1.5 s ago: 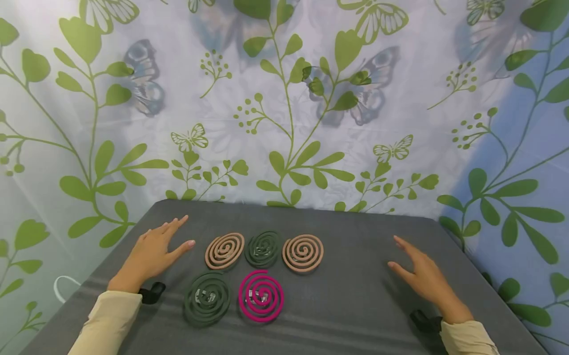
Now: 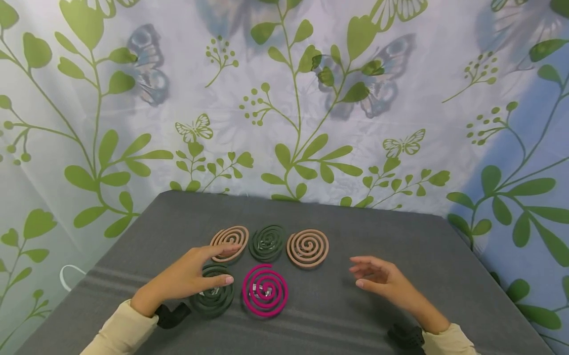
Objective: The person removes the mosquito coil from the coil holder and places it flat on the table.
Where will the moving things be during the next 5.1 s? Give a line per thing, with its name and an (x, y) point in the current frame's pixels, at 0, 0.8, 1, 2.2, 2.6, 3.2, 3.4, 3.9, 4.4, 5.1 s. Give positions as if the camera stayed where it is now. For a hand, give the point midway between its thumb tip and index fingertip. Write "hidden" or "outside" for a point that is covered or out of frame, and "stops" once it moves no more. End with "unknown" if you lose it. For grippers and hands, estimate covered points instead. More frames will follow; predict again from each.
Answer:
pink mosquito coil: (265, 291) (265, 291) (265, 291) (265, 291) (265, 290) (266, 288) (266, 285) (275, 282) (290, 280) (311, 275)
left hand: (241, 263) (251, 275) (252, 276) (254, 285) (254, 287) (254, 285) (255, 283) (262, 279) (276, 278) (297, 273)
right hand: (358, 271) (334, 277) (330, 280) (300, 287) (289, 287) (287, 286) (288, 283) (298, 278) (312, 278) (329, 273)

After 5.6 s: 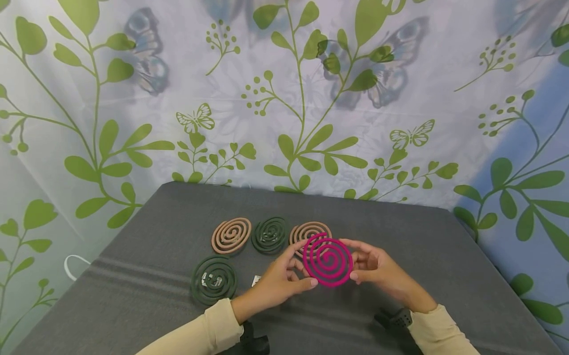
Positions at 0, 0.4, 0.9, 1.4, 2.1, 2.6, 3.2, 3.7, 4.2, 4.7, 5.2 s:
pink mosquito coil: (327, 260) (338, 255) (351, 248) (361, 244) (367, 241) (363, 243) (360, 246) (359, 248) stops
left hand: (317, 261) (330, 255) (342, 250) (352, 246) (357, 244) (354, 248) (353, 253) (353, 256) (353, 257) (356, 256) (369, 255)
right hand: (347, 259) (359, 254) (370, 249) (379, 247) (385, 246) (384, 247) (381, 250) (379, 254) (380, 255) (380, 254) (379, 248)

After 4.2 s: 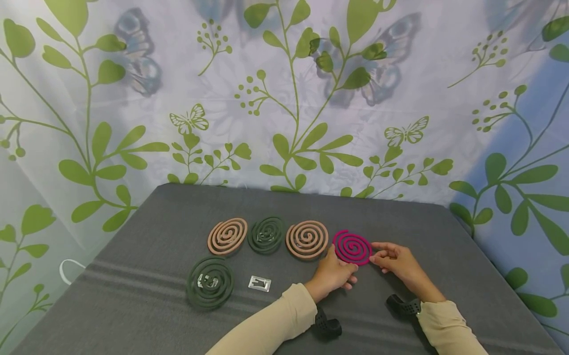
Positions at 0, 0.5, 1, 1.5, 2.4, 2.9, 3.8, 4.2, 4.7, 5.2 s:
left hand: (350, 256) (352, 254) (365, 253) (366, 246) (341, 246) (307, 240) (246, 253) (227, 257) (202, 255) (196, 267)
right hand: (376, 252) (376, 252) (375, 246) (374, 241) (358, 245) (341, 254) (309, 266) (295, 272) (279, 274) (266, 274)

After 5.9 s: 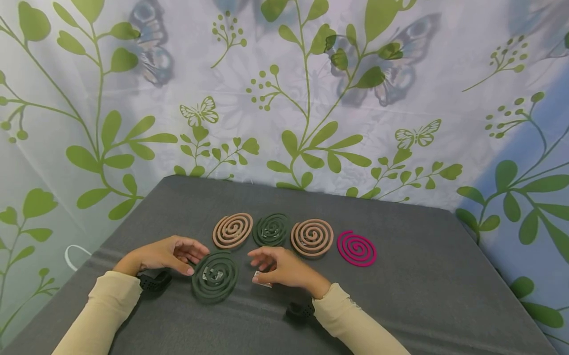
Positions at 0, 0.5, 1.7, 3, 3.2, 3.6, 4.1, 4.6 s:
dark green mosquito coil: (214, 275) (216, 275) (215, 273) (239, 252) (244, 250) (257, 248) (271, 244) (288, 243)
left hand: (204, 263) (205, 263) (206, 261) (226, 244) (231, 243) (241, 241) (257, 238) (276, 237)
right hand: (255, 269) (242, 270) (239, 272) (261, 248) (266, 247) (279, 245) (292, 244) (309, 243)

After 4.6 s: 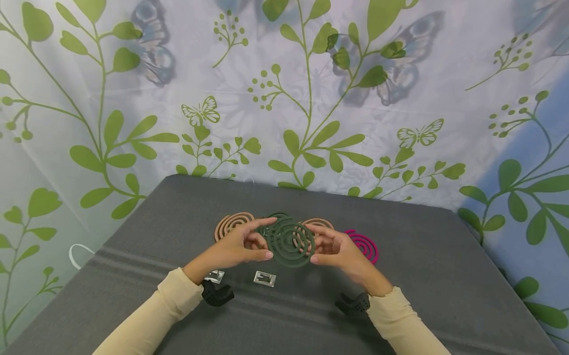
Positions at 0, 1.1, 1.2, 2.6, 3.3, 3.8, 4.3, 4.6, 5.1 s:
dark green mosquito coil: (290, 243) (323, 241) (327, 241) (367, 243) (381, 245) (389, 247) (394, 247) (398, 248) (401, 251)
left hand: (278, 237) (312, 237) (315, 236) (359, 239) (370, 242) (378, 245) (384, 245) (387, 246) (391, 250)
right hand: (311, 243) (346, 241) (350, 241) (387, 242) (400, 246) (408, 250) (416, 252) (419, 253) (424, 256)

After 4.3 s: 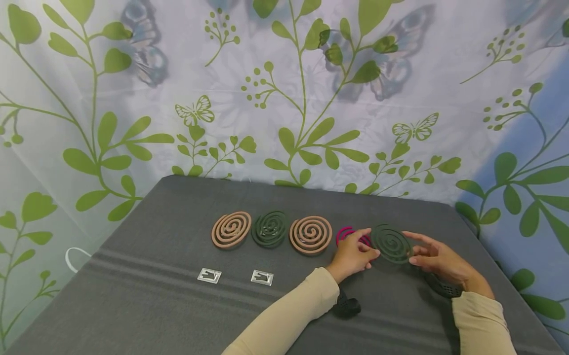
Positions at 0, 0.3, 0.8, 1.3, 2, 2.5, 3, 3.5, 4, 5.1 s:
dark green mosquito coil: (390, 243) (394, 244) (397, 247) (399, 249) stops
left hand: (381, 242) (383, 242) (387, 246) (387, 253) (387, 254) (390, 255) (394, 254) (402, 246) (403, 239) (400, 231)
right hand: (412, 248) (416, 249) (420, 251) (420, 253) (420, 253) (422, 251) (426, 247) (424, 238) (417, 232) (403, 229)

